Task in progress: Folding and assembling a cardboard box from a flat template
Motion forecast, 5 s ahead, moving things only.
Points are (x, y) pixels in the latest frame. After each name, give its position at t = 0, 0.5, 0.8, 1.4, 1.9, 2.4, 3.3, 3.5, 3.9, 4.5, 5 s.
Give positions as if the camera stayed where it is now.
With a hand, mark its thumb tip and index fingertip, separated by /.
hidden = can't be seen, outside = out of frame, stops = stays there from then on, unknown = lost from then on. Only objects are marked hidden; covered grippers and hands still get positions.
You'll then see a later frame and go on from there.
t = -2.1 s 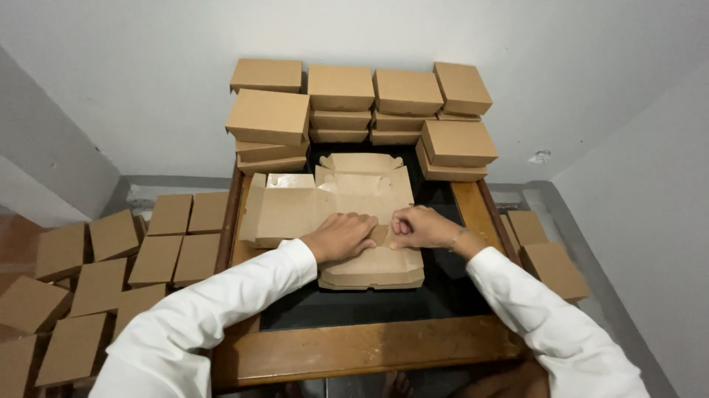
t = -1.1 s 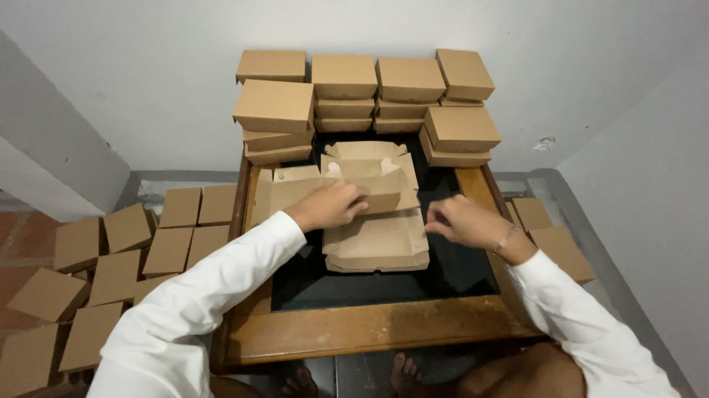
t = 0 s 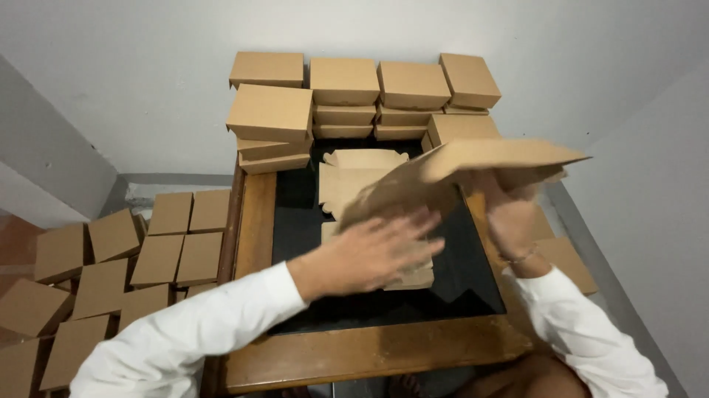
brown cardboard box template: (443, 177) (436, 201) (406, 214) (414, 219) stops
left hand: (396, 271)/(443, 246) (404, 301)/(402, 285) (366, 280)/(380, 228) (350, 266)/(366, 217) (354, 239)/(362, 210) (349, 225)/(355, 208) (349, 238)/(356, 204) (359, 241)/(359, 202) (357, 239)/(359, 203) (350, 242)/(357, 204) (347, 241)/(355, 203)
right hand: (488, 161)/(483, 153) (417, 168)/(410, 168) (387, 200)/(370, 171) (378, 246)/(375, 242) (375, 244)/(368, 244) (373, 243)/(362, 240) (386, 242)/(359, 241) (391, 238)/(359, 227) (391, 238)/(363, 226) (391, 238)/(363, 228) (392, 243)/(365, 232)

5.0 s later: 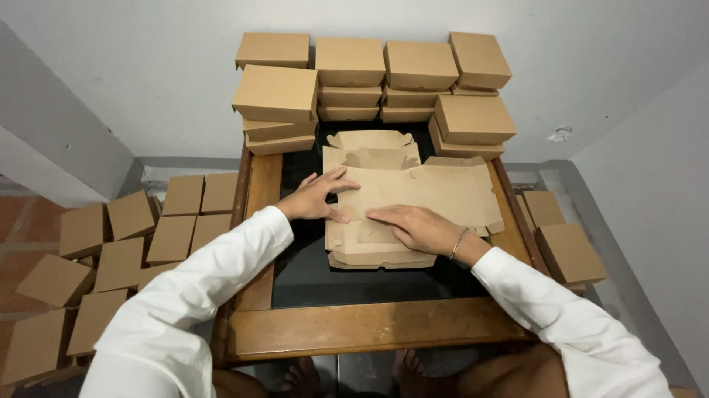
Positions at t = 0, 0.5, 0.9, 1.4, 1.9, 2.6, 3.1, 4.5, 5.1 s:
brown cardboard box template: (417, 201) (419, 203) (417, 205) (403, 184) (402, 192) stops
left hand: (350, 224)/(359, 187) (356, 236)/(363, 193) (357, 228)/(358, 216) (352, 200)/(353, 191) (339, 239)/(343, 221) (348, 208)/(349, 203) (350, 217)/(352, 207) (374, 243)/(369, 215) (376, 254)/(364, 226)
right hand: (394, 226)/(368, 215) (385, 254)/(370, 217) (386, 254)/(385, 230) (397, 221)/(390, 208) (385, 236)/(384, 223) (390, 216)/(379, 205) (377, 221)/(383, 212) (388, 228)/(385, 192) (394, 242)/(385, 193)

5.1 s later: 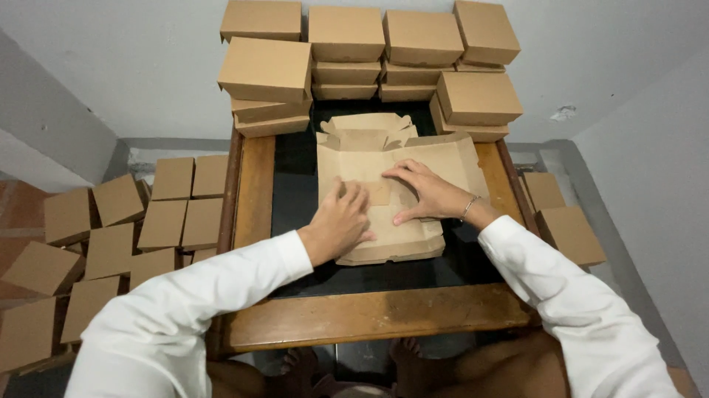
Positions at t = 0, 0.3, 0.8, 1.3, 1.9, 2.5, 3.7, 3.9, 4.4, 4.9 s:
brown cardboard box template: (400, 174) (401, 173) (400, 173) (400, 174) (375, 175) stops
left hand: (375, 239)/(362, 210) (387, 243)/(373, 207) (371, 226)/(356, 209) (381, 211)/(380, 180) (350, 206)/(350, 189) (364, 219)/(367, 191) (361, 208)/(367, 196) stops
right hand: (393, 227)/(383, 175) (394, 227)/(385, 178) (397, 230)/(389, 181) (398, 233)/(405, 201) (374, 233)/(378, 207) (380, 224)/(382, 208) (380, 208)/(383, 188) (369, 209)/(379, 188) (381, 211)/(385, 190) (386, 212)/(387, 194)

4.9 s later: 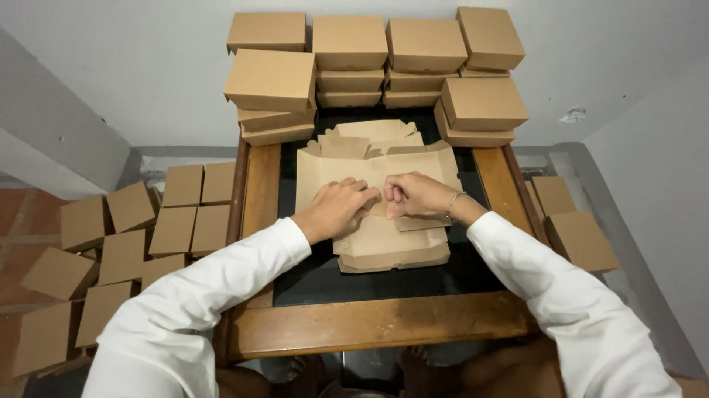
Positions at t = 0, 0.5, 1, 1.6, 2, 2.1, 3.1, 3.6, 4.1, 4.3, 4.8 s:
brown cardboard box template: (379, 182) (380, 183) (379, 183) (377, 184) (347, 182) (347, 183) (344, 183) (344, 181) stops
left hand: (365, 215)/(372, 202) (365, 215)/(371, 204) (366, 213)/(382, 205) (373, 216)/(377, 214) (350, 212)/(347, 213) (350, 211)/(347, 213) (374, 212)/(370, 213) (373, 210)/(370, 215) (370, 215)/(368, 216) (375, 224)/(373, 222) (368, 229)/(361, 215)
right hand: (391, 218)/(392, 201) (385, 219)/(394, 202) (399, 220)/(401, 208) (405, 242)/(405, 216) (400, 245)/(396, 216) (399, 244)/(395, 215) (409, 216)/(409, 209) (400, 218)/(400, 195) (385, 224)/(393, 192) (408, 225)/(411, 194) (404, 221)/(409, 195)

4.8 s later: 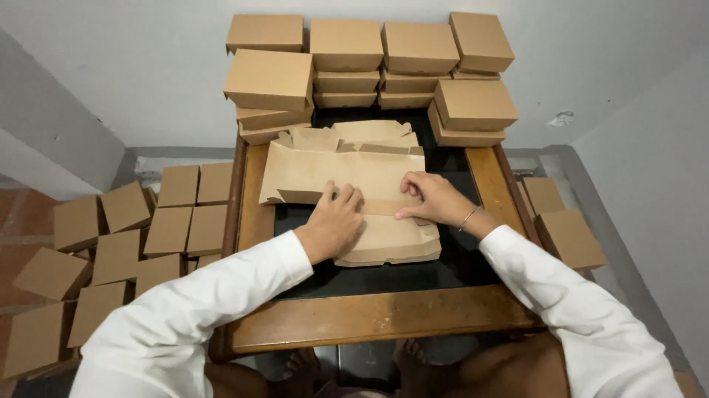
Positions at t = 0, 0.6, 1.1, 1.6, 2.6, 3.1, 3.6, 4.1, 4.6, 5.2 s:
brown cardboard box template: (343, 175) (342, 175) (336, 176) (308, 177) stops
left hand: (363, 226)/(356, 212) (383, 231)/(380, 219) (387, 229)/(394, 204) (358, 231)/(362, 209) (370, 226)/(367, 216) stops
right hand: (399, 218)/(403, 193) (407, 220)/(410, 198) (402, 225)/(404, 200) (386, 233)/(387, 211) (388, 212)/(393, 203) (380, 217)/(388, 201) (384, 217)/(389, 200) (381, 219)/(388, 199) (388, 215)/(394, 197) (382, 218)/(390, 200)

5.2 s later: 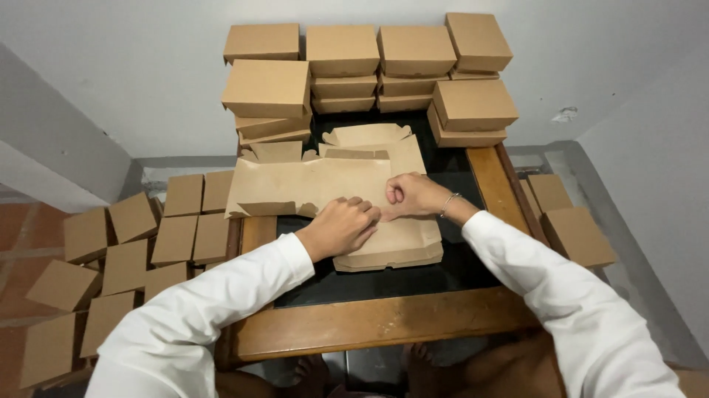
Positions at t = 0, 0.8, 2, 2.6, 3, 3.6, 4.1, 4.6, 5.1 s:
brown cardboard box template: (311, 185) (313, 187) (349, 127) (337, 162) (357, 163) (342, 173) (328, 184) (346, 186) (348, 170)
left hand: (374, 230)/(371, 220) (318, 225)/(324, 191) (385, 118)/(354, 100) (376, 138)/(364, 139) (394, 138)/(388, 138) (370, 149)/(358, 147) (376, 172)/(365, 169) (376, 178)/(364, 168) (378, 180)/(373, 174)
right hand: (385, 222)/(393, 203) (400, 210)/(398, 203) (405, 214)/(423, 167) (421, 194)/(423, 197) (415, 182)/(416, 162) (407, 187)/(405, 155) (422, 185)/(419, 160) (402, 186)/(401, 164) (388, 185)/(400, 173)

